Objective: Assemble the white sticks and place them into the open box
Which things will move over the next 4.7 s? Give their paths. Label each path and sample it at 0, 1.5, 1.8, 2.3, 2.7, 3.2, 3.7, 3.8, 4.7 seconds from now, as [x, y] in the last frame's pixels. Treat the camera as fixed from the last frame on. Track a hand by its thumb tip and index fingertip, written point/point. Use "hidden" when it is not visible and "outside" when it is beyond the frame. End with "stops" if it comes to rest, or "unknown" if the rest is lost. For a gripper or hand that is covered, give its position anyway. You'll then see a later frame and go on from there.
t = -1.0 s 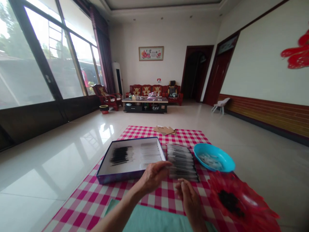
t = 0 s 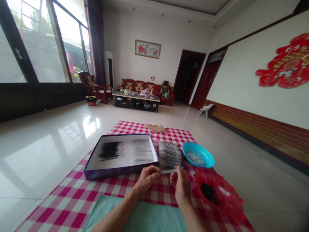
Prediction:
translucent white pen barrel: [167, 171] [161, 173] [161, 172] [160, 170] [161, 172] [161, 170] [162, 172] stops
left hand: [160, 173]/[161, 172] [161, 174]/[159, 181] [161, 173]/[158, 181] [159, 171]/[159, 174] [162, 172]/[160, 181] [159, 172]/[159, 174] [163, 172]/[161, 179] [163, 172]/[161, 179] [163, 174]/[159, 182]
right hand: [179, 167]/[175, 169] [168, 170]/[166, 168] [168, 169]/[165, 167] [167, 168]/[165, 167] [169, 168]/[165, 167] [167, 167]/[165, 169] [169, 168]/[165, 167] stops

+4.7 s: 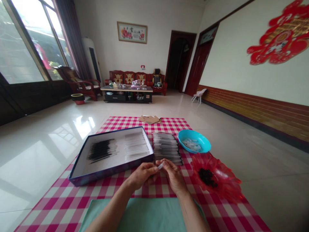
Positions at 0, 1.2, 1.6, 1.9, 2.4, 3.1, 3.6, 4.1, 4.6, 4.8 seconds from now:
translucent white pen barrel: [159, 168] [161, 165] [160, 166] [160, 168] [161, 167] [154, 170] [154, 168] [154, 168] [154, 168] [148, 155]
small white pen cap: hidden hidden hidden hidden hidden [171, 157] [194, 142] hidden hidden hidden
left hand: [159, 168]/[156, 176] [162, 166]/[160, 172] [161, 169]/[161, 170] [161, 168]/[161, 174] [163, 169]/[161, 171] [157, 166]/[155, 171] [156, 165]/[155, 170] [156, 165]/[155, 170] [155, 167]/[157, 166] [150, 155]/[151, 155]
right hand: [164, 162]/[161, 161] [168, 158]/[162, 158] [164, 161]/[161, 161] [165, 161]/[162, 162] [164, 161]/[161, 162] [169, 158]/[166, 156] [193, 136]/[193, 136] [178, 147]/[176, 146] [165, 161]/[163, 159] [165, 162]/[163, 160]

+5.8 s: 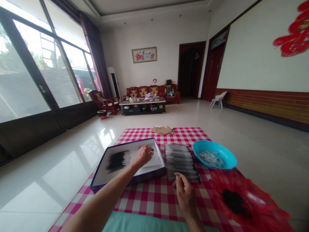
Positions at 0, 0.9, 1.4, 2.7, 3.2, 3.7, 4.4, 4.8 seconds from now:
translucent white pen barrel: hidden [181, 178] [177, 179] [167, 181] stops
left hand: [152, 153]/[154, 151] [168, 181]/[170, 183] [161, 185]/[163, 187] [170, 181]/[171, 185] stops
right hand: [178, 176]/[175, 174] [194, 177]/[193, 173] [188, 172]/[184, 173] [178, 174]/[174, 174] [178, 175]/[174, 171] [178, 177]/[175, 171] [176, 176]/[174, 174] [176, 175]/[173, 176]

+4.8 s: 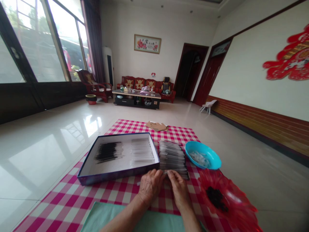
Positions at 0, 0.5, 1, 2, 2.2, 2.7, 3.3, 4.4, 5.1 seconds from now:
translucent white pen barrel: [158, 176] [157, 175] [157, 175] [152, 179] [153, 179] [155, 179] [150, 179] [103, 157] [99, 156]
left hand: [162, 175]/[161, 179] [162, 175]/[161, 179] [162, 175]/[161, 179] [161, 175]/[161, 179] [162, 176]/[161, 180] [162, 176]/[162, 181] [161, 174]/[163, 174] [119, 156]/[118, 158] [119, 156]/[116, 158]
right hand: [170, 172]/[166, 171] [169, 172]/[166, 171] [169, 172]/[166, 170] [190, 168]/[188, 165] [207, 175]/[206, 173] [173, 172]/[171, 169] [207, 172]/[201, 172] [177, 173]/[174, 172] [176, 173]/[172, 172]

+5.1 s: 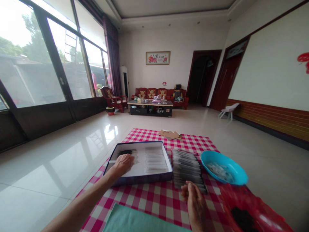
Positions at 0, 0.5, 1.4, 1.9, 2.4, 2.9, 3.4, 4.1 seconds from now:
translucent white pen barrel: [118, 161] [165, 184] [176, 188] [176, 187] [176, 189] [175, 185] [176, 191] [176, 190]
left hand: [134, 162]/[132, 165] [157, 160]/[163, 174] [174, 188]/[178, 190] [176, 188]/[178, 191] [178, 189]/[176, 194] [174, 186]/[176, 192] [179, 190]/[176, 196] [180, 189]/[177, 196]
right hand: [190, 183]/[187, 183] [183, 184]/[177, 186] [182, 183]/[180, 186] [183, 182]/[180, 184] [184, 183]/[180, 184] [181, 182]/[179, 182] stops

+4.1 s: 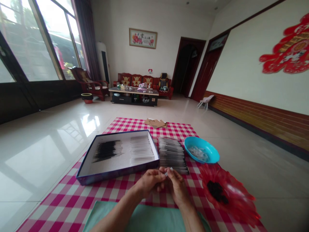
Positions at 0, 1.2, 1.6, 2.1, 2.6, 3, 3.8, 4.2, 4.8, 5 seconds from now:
translucent white pen barrel: [163, 177] [160, 177] [159, 174] [159, 175] [159, 175] [158, 169] [146, 155] hidden hidden hidden
small white pen cap: [171, 169] [175, 166] [176, 161] [206, 153] hidden hidden hidden hidden hidden hidden
left hand: [166, 175]/[163, 182] [162, 173]/[161, 181] [162, 170]/[159, 176] [162, 170]/[159, 175] [161, 173]/[161, 174] [159, 166]/[162, 167] [147, 156]/[149, 155] [157, 159]/[159, 159] [163, 175]/[166, 172] [163, 176]/[167, 173]
right hand: [169, 170]/[164, 169] [175, 167]/[172, 166] [174, 161]/[171, 161] [205, 153]/[205, 156] [176, 169]/[173, 165] [168, 176]/[165, 172] [174, 174]/[171, 170] [176, 174]/[172, 168] [174, 174]/[170, 170] [169, 176]/[166, 170]

